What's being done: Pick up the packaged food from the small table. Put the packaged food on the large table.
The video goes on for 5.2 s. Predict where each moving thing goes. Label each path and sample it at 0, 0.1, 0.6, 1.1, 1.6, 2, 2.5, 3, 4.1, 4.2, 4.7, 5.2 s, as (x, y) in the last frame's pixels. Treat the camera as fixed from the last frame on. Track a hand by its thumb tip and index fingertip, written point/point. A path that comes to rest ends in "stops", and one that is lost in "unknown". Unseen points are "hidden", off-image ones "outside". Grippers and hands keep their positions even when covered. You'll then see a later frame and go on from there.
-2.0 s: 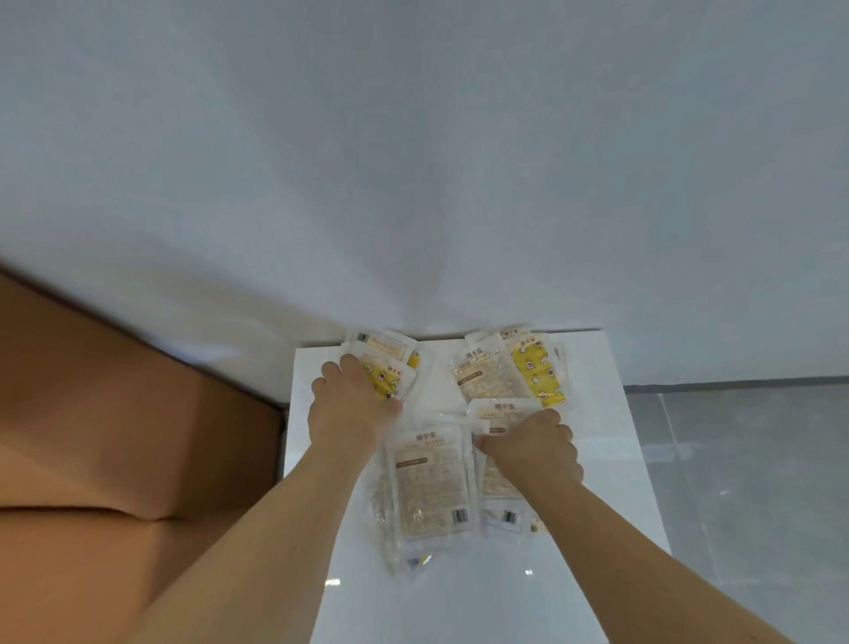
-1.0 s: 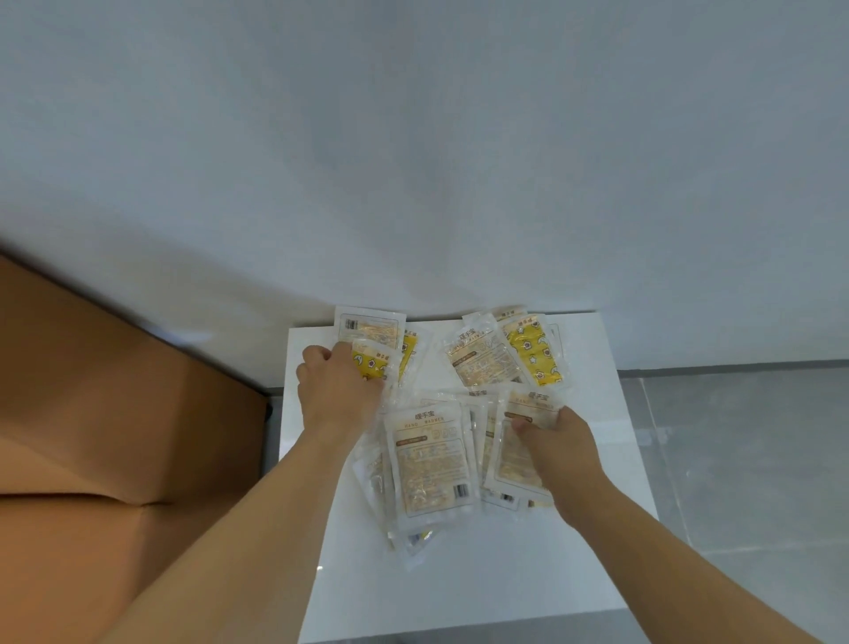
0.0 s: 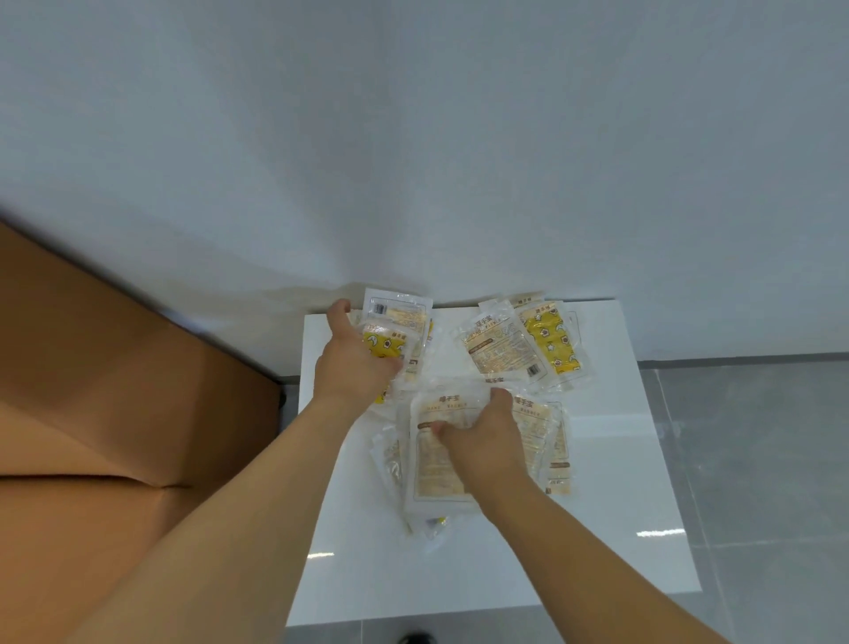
bunch of beige snack packets: (464, 445) (465, 446) (534, 443) outside hidden hidden hidden hidden hidden hidden hidden hidden
left hand: (400, 360)/(361, 310) (403, 363)/(391, 338) (421, 342)/(409, 326) unknown
right hand: (438, 419)/(473, 394) (447, 420)/(472, 407) (530, 421)/(529, 404) unknown

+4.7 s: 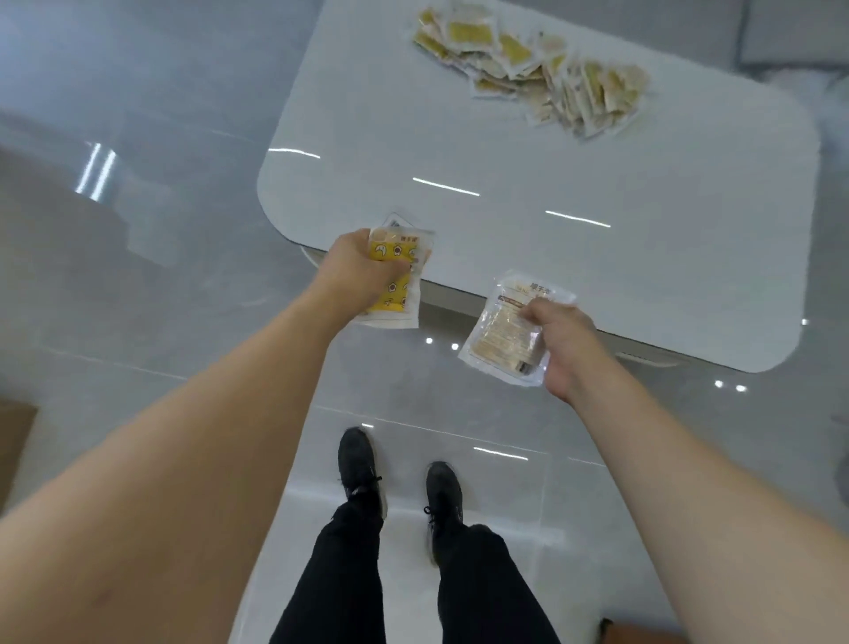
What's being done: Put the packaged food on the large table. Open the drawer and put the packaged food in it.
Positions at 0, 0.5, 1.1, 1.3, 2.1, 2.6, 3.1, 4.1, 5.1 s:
bunch of yellow snack packets: (394, 274) (365, 148) (307, 36) outside outside outside outside outside (595, 15)
bunch of beige snack packets: (512, 331) (463, 220) (372, 114) (350, 82) outside outside outside outside outside
left hand: (403, 264)/(402, 250) (370, 145)/(374, 138) (313, 35)/(315, 30) outside outside outside outside outside (600, 12)/(602, 18)
right hand: (515, 315)/(516, 305) (470, 206)/(469, 197) (377, 98)/(383, 101) (359, 70)/(364, 70) outside outside outside outside outside/(566, 2)

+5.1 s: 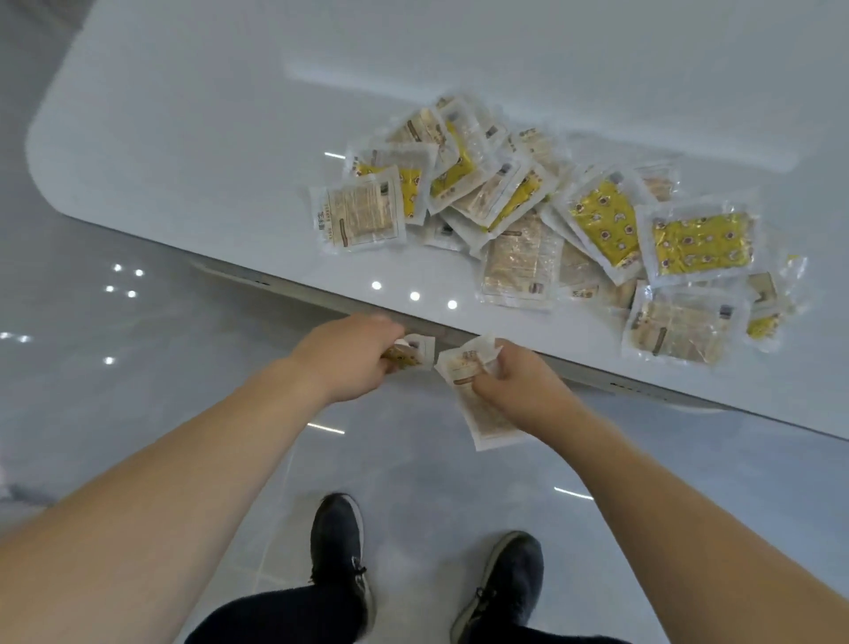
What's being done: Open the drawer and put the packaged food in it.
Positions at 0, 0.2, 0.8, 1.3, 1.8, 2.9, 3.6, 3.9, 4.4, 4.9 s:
bunch of yellow snack packets: (407, 353) (412, 356) (443, 348) (429, 388) (439, 364) (395, 422) (433, 381) (448, 385) (475, 384) (485, 396)
bunch of beige snack packets: (483, 389) (475, 378) (486, 365) (495, 414) (527, 396) (518, 403) (536, 420) (547, 418) (554, 420) (554, 417)
wide white drawer: (444, 336) (444, 336) (450, 318) (441, 359) (436, 383) (405, 459) (419, 465) stops
left hand: (397, 356)/(392, 349) (403, 362)/(403, 353) (432, 364)/(434, 349) (419, 401)/(433, 381) (436, 391)/(436, 355) (414, 449)/(428, 437) (451, 392)/(453, 385) (463, 391)/(469, 375) (480, 387)/(485, 372) (484, 385)/(480, 379)
right hand: (473, 372)/(473, 369) (470, 380)/(474, 373) (481, 372)/(480, 356) (476, 401)/(474, 381) (507, 380)/(517, 366) (509, 398)/(503, 377) (519, 423)/(512, 395) (529, 418)/(528, 383) (549, 406)/(544, 384) (554, 392)/(543, 374)

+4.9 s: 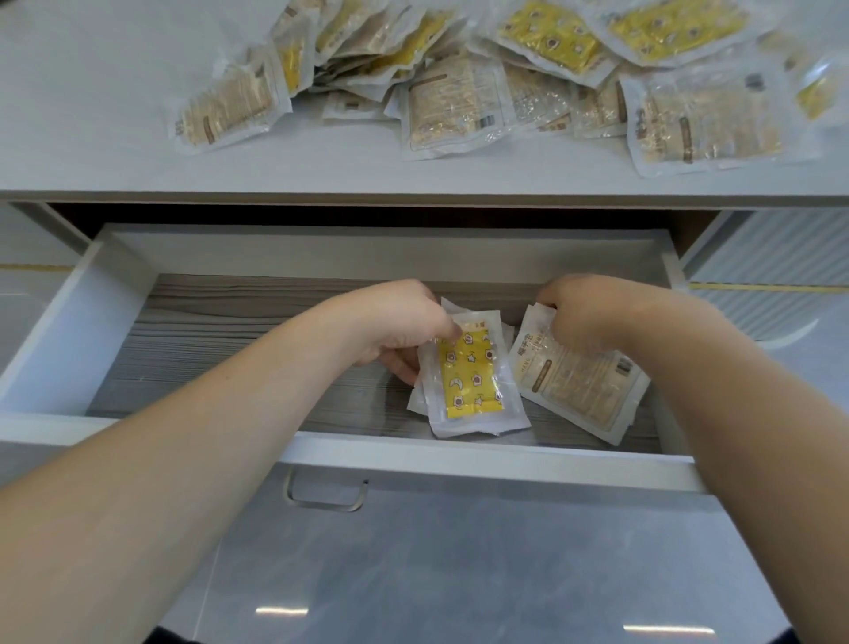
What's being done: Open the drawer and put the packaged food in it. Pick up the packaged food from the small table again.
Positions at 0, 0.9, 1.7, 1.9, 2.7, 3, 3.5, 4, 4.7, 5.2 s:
left hand: (456, 334)/(451, 333) (452, 314)/(442, 302) unknown
right hand: (562, 321)/(540, 314) (534, 311)/(519, 283) unknown

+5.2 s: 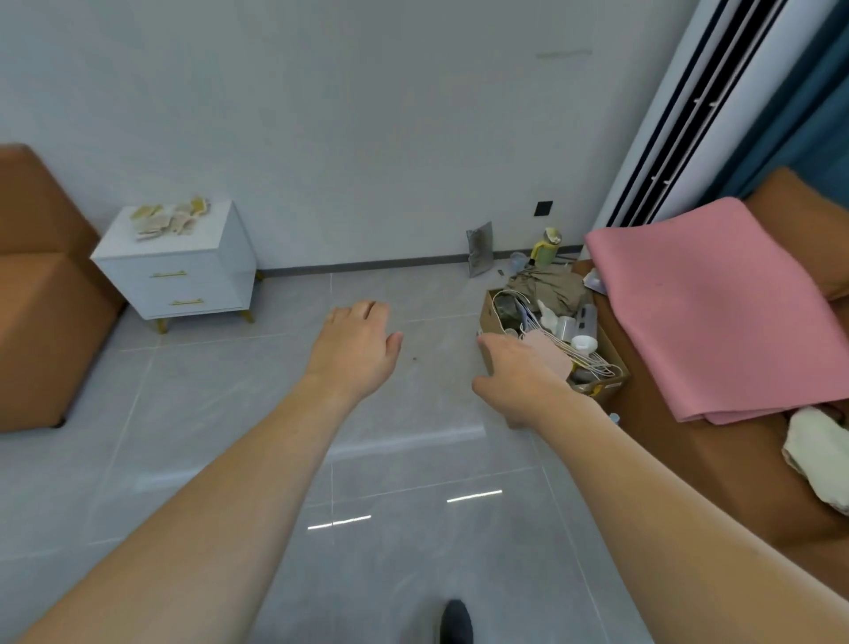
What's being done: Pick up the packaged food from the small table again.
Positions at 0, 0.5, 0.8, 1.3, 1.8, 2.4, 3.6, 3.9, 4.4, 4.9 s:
left hand: (396, 330)/(379, 313) (340, 226)/(329, 217) (287, 187)/(280, 179) (235, 157)/(229, 151) (133, 132)/(131, 127) (95, 120)/(93, 116) (133, 174)/(122, 175) (153, 204)/(136, 204) (156, 214)/(135, 215) (157, 215)/(147, 213)
right hand: (481, 375)/(479, 335) (403, 252)/(405, 229) (342, 209)/(349, 190) (285, 168)/(290, 155) (178, 141)/(184, 131) (146, 119)/(156, 113) (161, 165)/(175, 166) (176, 195)/(198, 193) (180, 207)/(205, 196) (183, 207)/(209, 204)

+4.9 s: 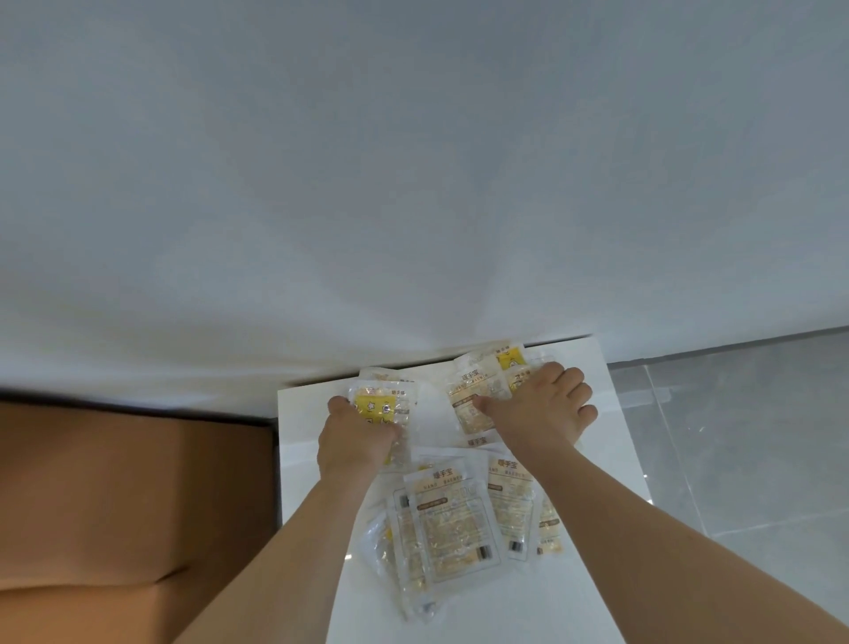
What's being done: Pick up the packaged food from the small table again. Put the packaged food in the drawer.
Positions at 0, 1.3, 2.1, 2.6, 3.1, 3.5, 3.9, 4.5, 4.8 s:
small bunch of yellow snack packets: (382, 414) (383, 397) (729, 541) hidden hidden hidden hidden hidden hidden
small bunch of beige snack packets: (478, 402) (502, 378) outside hidden hidden hidden hidden hidden hidden
left hand: (401, 431)/(363, 414) (369, 403)/(373, 405) outside unknown
right hand: (476, 393)/(554, 373) (538, 366)/(530, 367) outside unknown

